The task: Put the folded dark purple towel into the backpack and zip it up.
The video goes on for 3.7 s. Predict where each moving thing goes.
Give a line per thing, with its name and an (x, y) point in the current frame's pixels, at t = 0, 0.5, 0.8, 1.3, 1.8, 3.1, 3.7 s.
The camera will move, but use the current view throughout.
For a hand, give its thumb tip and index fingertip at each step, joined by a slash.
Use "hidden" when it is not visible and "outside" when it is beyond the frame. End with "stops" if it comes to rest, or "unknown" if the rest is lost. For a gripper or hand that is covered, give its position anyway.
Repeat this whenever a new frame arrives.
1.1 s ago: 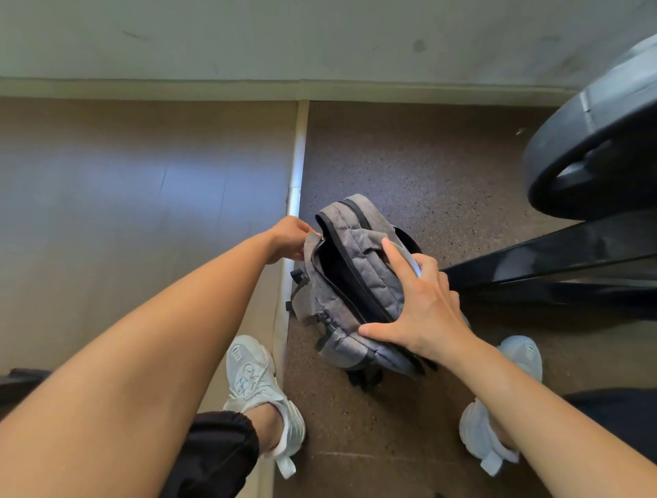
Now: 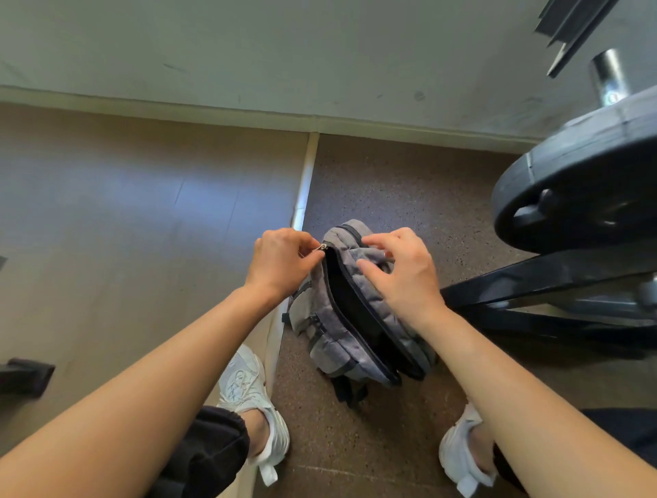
gray backpack: (355, 306) (352, 310) (354, 309) (348, 301) (359, 308) (364, 297) (372, 304)
left hand: (322, 246)/(319, 247) (302, 247)/(318, 240) (313, 247)/(317, 244) (300, 232)/(308, 233) (365, 314)/(377, 303) (364, 290)/(369, 286) (367, 303)/(379, 293)
right hand: (359, 264)/(363, 243) (336, 245)/(330, 244) (337, 250)/(335, 249) (394, 328)/(393, 326) (395, 335)/(391, 328) (405, 377)/(399, 382) (395, 402)/(397, 401)

